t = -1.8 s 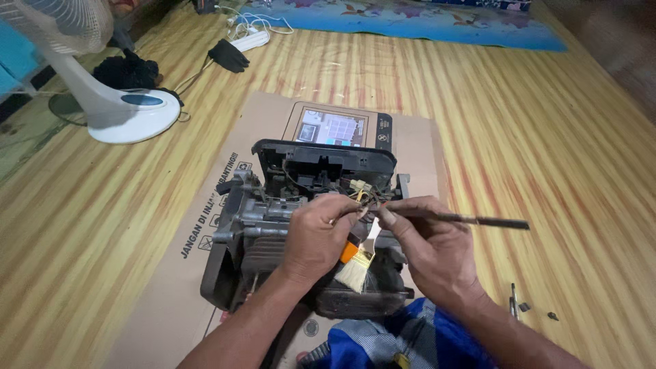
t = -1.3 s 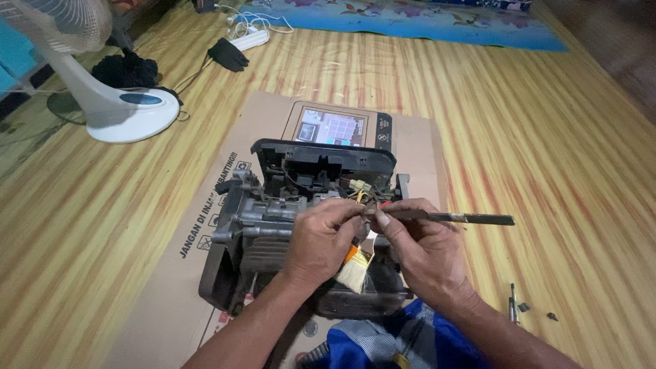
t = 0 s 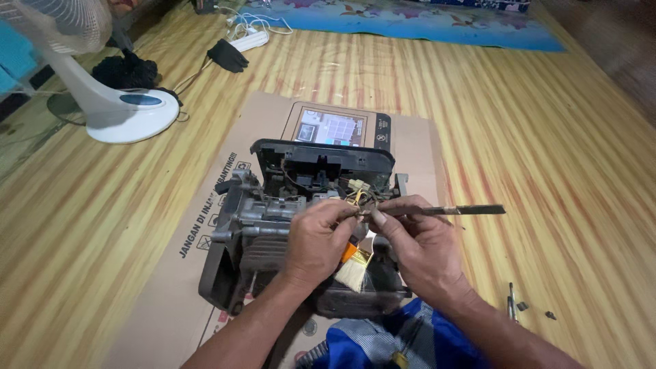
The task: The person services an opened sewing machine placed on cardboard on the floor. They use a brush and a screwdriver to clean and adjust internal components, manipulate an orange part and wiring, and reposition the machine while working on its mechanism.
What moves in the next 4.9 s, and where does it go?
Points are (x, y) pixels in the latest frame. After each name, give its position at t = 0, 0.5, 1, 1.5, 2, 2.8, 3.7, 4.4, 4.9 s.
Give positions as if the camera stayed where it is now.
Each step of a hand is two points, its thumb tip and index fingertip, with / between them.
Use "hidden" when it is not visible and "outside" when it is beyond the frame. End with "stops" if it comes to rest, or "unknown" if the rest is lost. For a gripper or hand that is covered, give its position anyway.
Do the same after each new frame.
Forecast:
flat metal file: (436, 211) (426, 222) (436, 202) (438, 188) (427, 175) (410, 174) (408, 175) (420, 176) (437, 177)
wire bundle with connectors: (363, 205) (363, 204) (363, 202) (364, 203) (365, 197) (362, 197) (365, 195) (369, 191) (360, 181)
left hand: (352, 218)/(354, 208) (355, 219)/(358, 211) (352, 216)/(357, 205) (345, 203)/(340, 195) (360, 202)/(361, 199) (358, 206)/(362, 203) (367, 200)/(363, 187) (348, 167)/(358, 177) (336, 163)/(351, 175)
right hand: (382, 218)/(379, 210) (374, 223)/(373, 214) (385, 213)/(380, 208) (387, 210)/(383, 204) (382, 195)/(401, 203) (374, 202)/(378, 191) (377, 196)/(382, 209) (413, 176)/(389, 197) (387, 181)/(383, 172)

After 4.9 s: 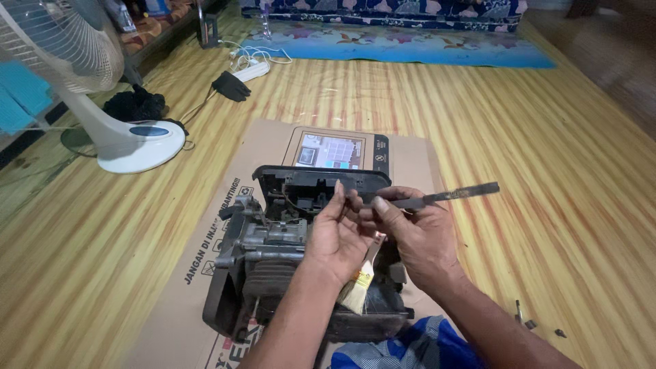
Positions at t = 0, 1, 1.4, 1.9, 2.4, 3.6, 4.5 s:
flat metal file: (430, 198) (412, 221) (404, 239) (407, 235) (419, 226) (405, 191) (423, 197)
wire bundle with connectors: (359, 203) (354, 200) (355, 202) (356, 205) (359, 206) (368, 208) (381, 221)
left hand: (336, 187)/(350, 198) (337, 190)/(347, 194) (340, 190)/(351, 195) (343, 187)/(354, 197) (345, 190)/(354, 201) (359, 202)/(371, 205) (387, 232)/(385, 226)
right hand: (383, 203)/(380, 194) (374, 214)/(367, 203) (366, 222)/(364, 209) (368, 220)/(366, 210) (378, 220)/(375, 208) (376, 211)/(375, 216) (404, 203)/(401, 225)

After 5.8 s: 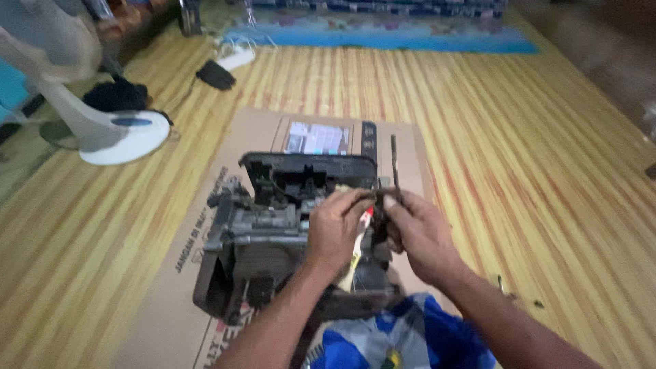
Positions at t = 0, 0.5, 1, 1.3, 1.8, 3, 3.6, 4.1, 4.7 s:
flat metal file: (396, 178) (415, 216) (412, 217) (411, 220) (401, 214) (400, 215) (402, 211) (412, 203) (421, 201)
wire bundle with connectors: (369, 195) (374, 213) (370, 206) (367, 204) (360, 195) stops
left hand: (366, 205)/(367, 197) (386, 223)/(384, 213) (391, 219)/(383, 217) (394, 220)/(389, 217) (386, 216)/(379, 220) (383, 207)/(375, 211) (381, 208)/(377, 208) stops
right hand: (388, 204)/(375, 200) (416, 233)/(405, 229) (416, 230)/(408, 226) (425, 241)/(417, 246) (412, 228)/(411, 237) (412, 237)/(414, 239) (418, 237)/(418, 231) (423, 231)/(424, 222) (432, 232)/(432, 223)

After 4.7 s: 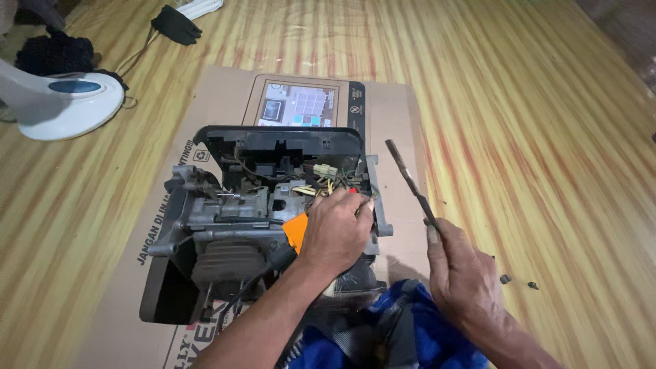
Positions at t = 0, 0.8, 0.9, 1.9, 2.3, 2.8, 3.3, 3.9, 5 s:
flat metal file: (419, 197) (409, 202) (403, 221) (405, 211) (400, 223) (405, 202) (402, 222) (409, 211) (411, 210)
left hand: (368, 207)/(367, 205) (367, 200)/(361, 204) (368, 201)/(363, 202) (372, 212)/(360, 216) (372, 212)/(362, 213) (368, 207)/(367, 203) stops
right hand: (432, 238)/(432, 224) (425, 237)/(424, 223) (418, 245)/(416, 235) (419, 247)/(418, 232) (417, 248)/(416, 242) (424, 237)/(425, 228) (416, 248)/(415, 241) (422, 259)/(419, 233) (424, 244)/(427, 238)

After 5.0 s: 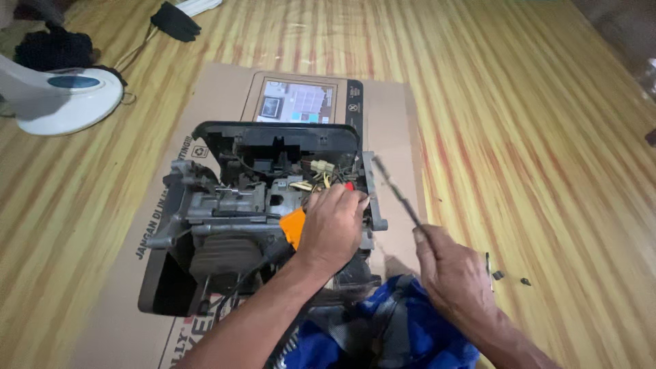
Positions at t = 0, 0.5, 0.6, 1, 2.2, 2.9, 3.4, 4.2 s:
flat metal file: (406, 207) (396, 215) (404, 204) (404, 203) (402, 207) (398, 218) (398, 216) (406, 217)
left hand: (364, 206)/(363, 200) (362, 214)/(364, 200) (360, 212)/(365, 200) (360, 214)/(362, 203) (365, 203)/(359, 203) (364, 203)/(356, 204) (364, 200)/(355, 204) (359, 196)/(354, 187)
right hand: (418, 239)/(421, 234) (409, 246)/(414, 243) (419, 243)/(422, 234) (420, 241)/(423, 234) (419, 245)/(419, 233) (410, 250)/(413, 244) (421, 241)/(412, 254) (427, 253)/(413, 260)

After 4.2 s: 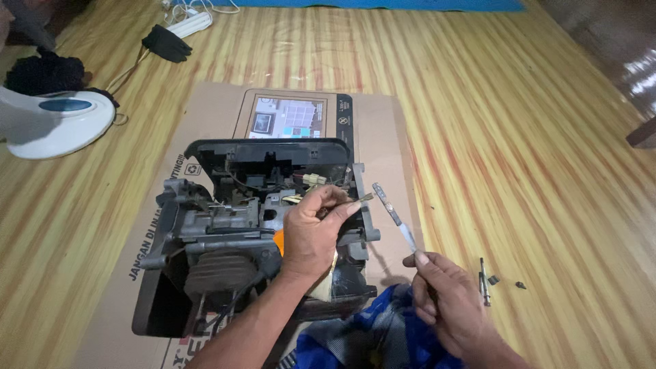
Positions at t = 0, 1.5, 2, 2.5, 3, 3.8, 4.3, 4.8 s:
flat metal file: (400, 224) (397, 221) (393, 219) (392, 221) (390, 218) (394, 208) (395, 213) (403, 201)
left hand: (354, 205)/(348, 197) (343, 215)/(339, 213) (344, 217)/(351, 207) (350, 214)/(349, 204) (351, 209)/(347, 209) (348, 210)/(349, 205) (345, 211)/(342, 211) (347, 214)/(350, 207)
right hand: (422, 259)/(409, 267) (417, 255)/(401, 264) (412, 251)/(397, 261) (413, 252)/(400, 263) (409, 251)/(395, 261) (414, 237)/(402, 251) (419, 242)/(408, 257) (428, 240)/(410, 252)

